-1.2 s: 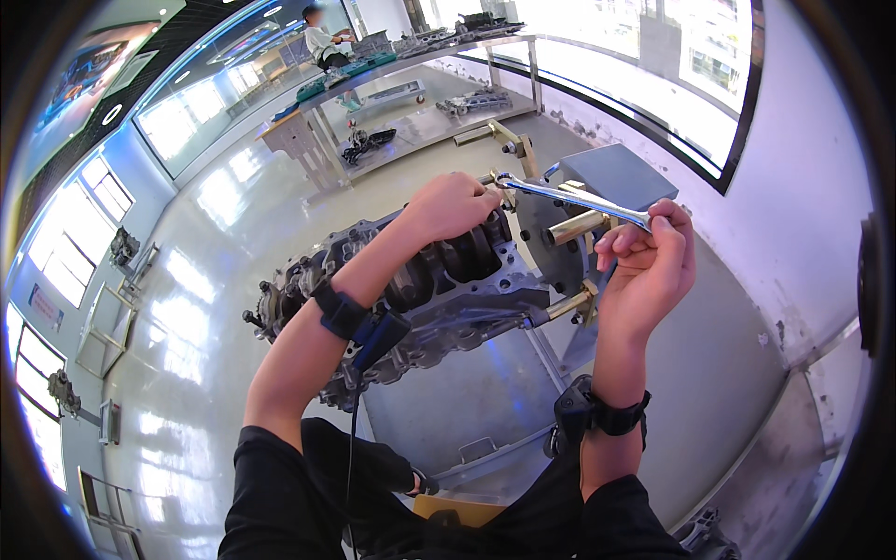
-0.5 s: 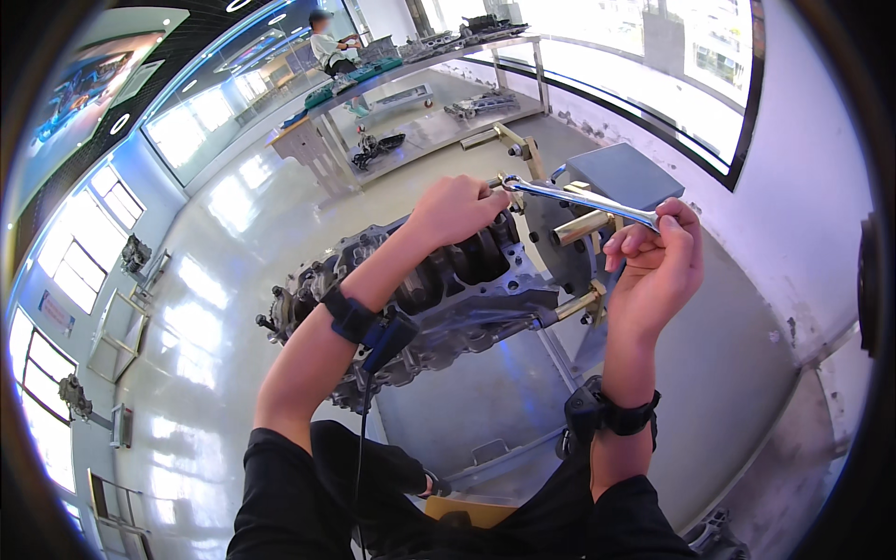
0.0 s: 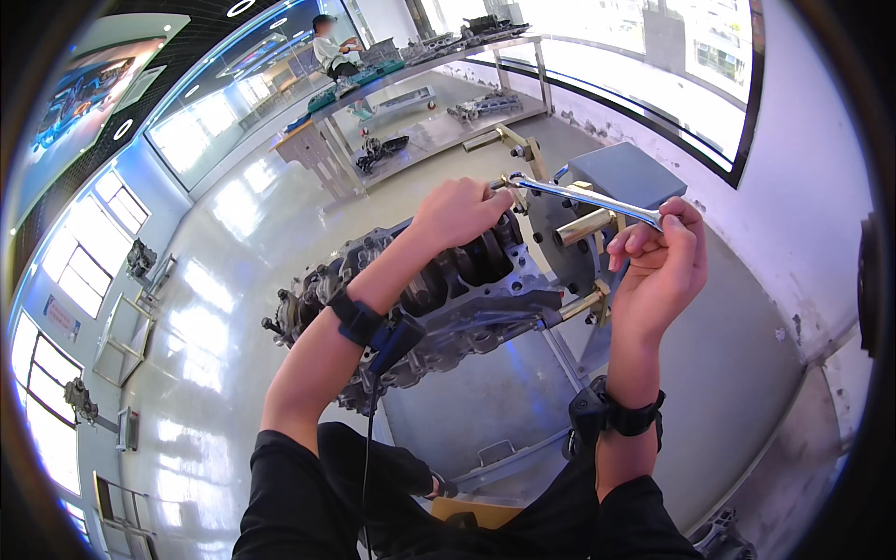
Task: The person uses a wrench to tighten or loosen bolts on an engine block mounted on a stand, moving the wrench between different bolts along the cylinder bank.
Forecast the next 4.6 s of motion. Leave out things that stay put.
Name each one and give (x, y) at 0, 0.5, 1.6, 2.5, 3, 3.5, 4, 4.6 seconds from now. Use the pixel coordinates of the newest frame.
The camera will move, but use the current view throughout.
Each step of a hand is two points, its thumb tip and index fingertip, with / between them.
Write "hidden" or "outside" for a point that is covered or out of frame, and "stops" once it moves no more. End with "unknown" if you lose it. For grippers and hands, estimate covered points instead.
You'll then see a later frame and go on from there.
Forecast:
silver combination wrench: (589, 197) (590, 200) (594, 202) (505, 297) (316, 235) (328, 237) (336, 242) (337, 260)
left hand: (509, 199)/(477, 222) (507, 193)/(476, 213) (508, 189)/(475, 210) (242, 267)/(259, 274) (275, 308)/(285, 312) (274, 301)/(282, 287) (289, 287)/(296, 279) (294, 281)/(303, 276)
right hand: (675, 217)/(660, 200) (677, 217)/(663, 201) (679, 218)/(666, 201) (607, 247)/(586, 253) (316, 168)/(323, 165) (325, 184)/(330, 191) (336, 190)/(345, 198) (367, 228)/(390, 234)

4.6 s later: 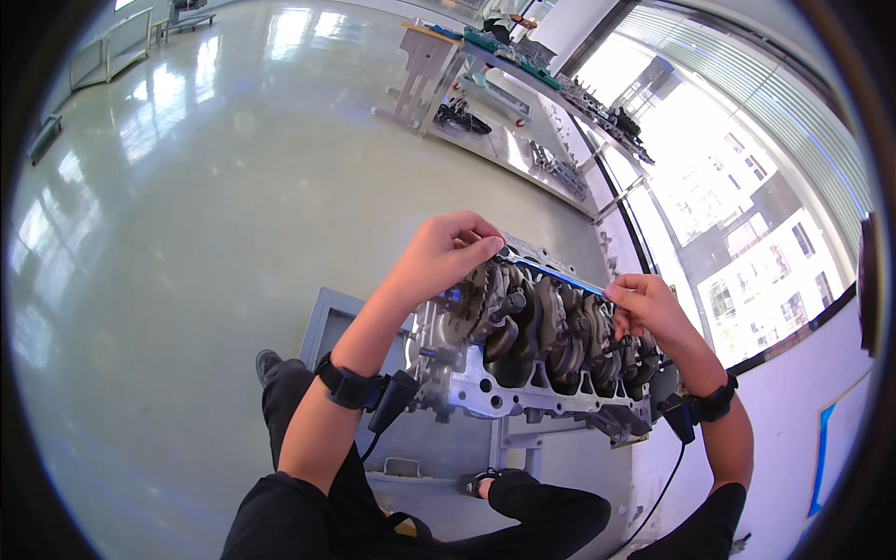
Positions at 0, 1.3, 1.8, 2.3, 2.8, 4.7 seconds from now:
silver combination wrench: (561, 277) (487, 197) (437, 263) (523, 313) (534, 322) (537, 165)
left hand: (498, 243)/(500, 241) (524, 258)/(488, 225) (505, 266)/(511, 238) (500, 275)/(522, 246) (502, 258)/(523, 248) (499, 251)/(520, 238)
right hand: (610, 287)/(609, 304) (489, 195)/(488, 156) (461, 253)/(436, 231) (534, 325)/(520, 311) (523, 314)/(516, 300) (515, 166)/(523, 182)

